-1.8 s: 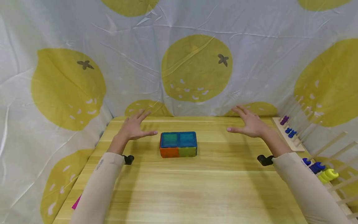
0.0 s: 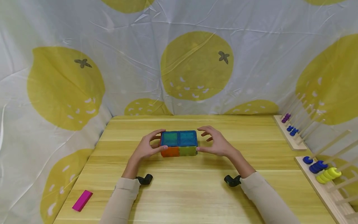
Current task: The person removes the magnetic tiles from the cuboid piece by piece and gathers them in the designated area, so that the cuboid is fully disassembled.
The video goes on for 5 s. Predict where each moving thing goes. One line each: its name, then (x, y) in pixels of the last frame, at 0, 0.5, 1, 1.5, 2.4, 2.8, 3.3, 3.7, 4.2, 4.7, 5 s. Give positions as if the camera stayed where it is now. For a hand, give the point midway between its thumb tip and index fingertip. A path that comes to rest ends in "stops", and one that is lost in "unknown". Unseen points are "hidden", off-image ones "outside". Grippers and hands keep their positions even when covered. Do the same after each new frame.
dark blue square magnetic tile: (188, 138) (188, 138) (188, 139) (188, 139) (189, 138) (203, 131) (209, 129) stops
right hand: (193, 139) (189, 138) (185, 139) (184, 140) (185, 140) (199, 132) (206, 130) (206, 129) (205, 127) (208, 130) (207, 136)

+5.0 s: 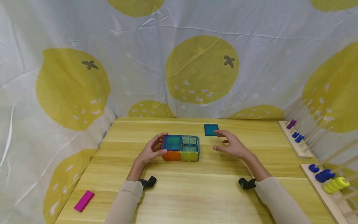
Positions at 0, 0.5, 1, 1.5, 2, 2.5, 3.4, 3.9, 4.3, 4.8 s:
light blue patterned magnetic tile: (199, 149) (199, 149) (199, 149) (199, 149) (199, 149) (199, 149) (209, 142) (223, 136) (229, 134) (229, 133)
right hand: (210, 140) (204, 147) (200, 148) (197, 148) (195, 148) (194, 149) (205, 142) (219, 136) (225, 135) (225, 134)

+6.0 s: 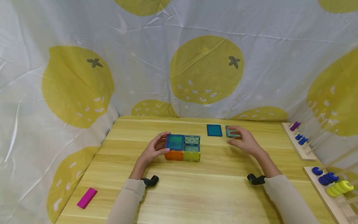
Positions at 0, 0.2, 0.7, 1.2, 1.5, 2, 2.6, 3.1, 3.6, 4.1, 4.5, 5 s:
yellow square magnetic tile: (192, 156) (192, 156) (192, 156) (192, 156) (192, 156) (191, 156) (192, 156) (192, 156) (201, 153) (225, 141) (243, 136) (253, 135)
right hand: (224, 135) (219, 139) (204, 146) (195, 151) (193, 152) (188, 154) (185, 154) (186, 153) (199, 146) (226, 135) (245, 131) (255, 129)

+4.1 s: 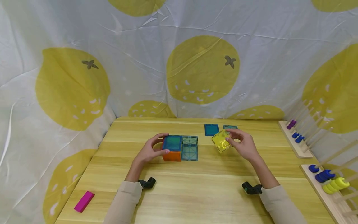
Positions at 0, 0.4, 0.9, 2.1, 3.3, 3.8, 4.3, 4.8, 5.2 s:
yellow square magnetic tile: (222, 141) (240, 136) (251, 134) stops
right hand: (223, 135) (242, 131) (252, 129) (253, 131) (210, 138) (195, 138) (190, 137) (185, 138) (183, 138)

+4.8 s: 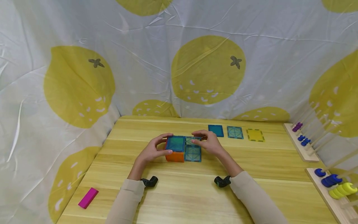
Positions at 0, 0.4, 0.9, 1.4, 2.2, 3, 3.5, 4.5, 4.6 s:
light blue patterned magnetic tile: (194, 141) (194, 140) (195, 140) (198, 140) (216, 144) (219, 147) stops
right hand: (188, 138) (186, 138) (187, 138) (196, 136) (218, 138) (221, 142) (220, 143) (208, 145) (205, 146)

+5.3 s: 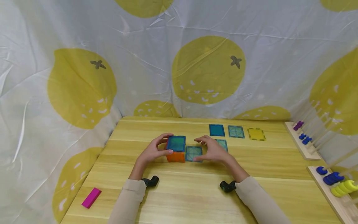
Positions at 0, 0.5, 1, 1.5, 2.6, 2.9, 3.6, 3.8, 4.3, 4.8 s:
light blue patterned magnetic tile: (194, 154) (194, 154) (194, 154) (193, 154) (209, 149) (220, 148) (238, 146) (239, 147) stops
right hand: (190, 150) (187, 152) (186, 153) (186, 155) (201, 150) (212, 148) (230, 147) stops

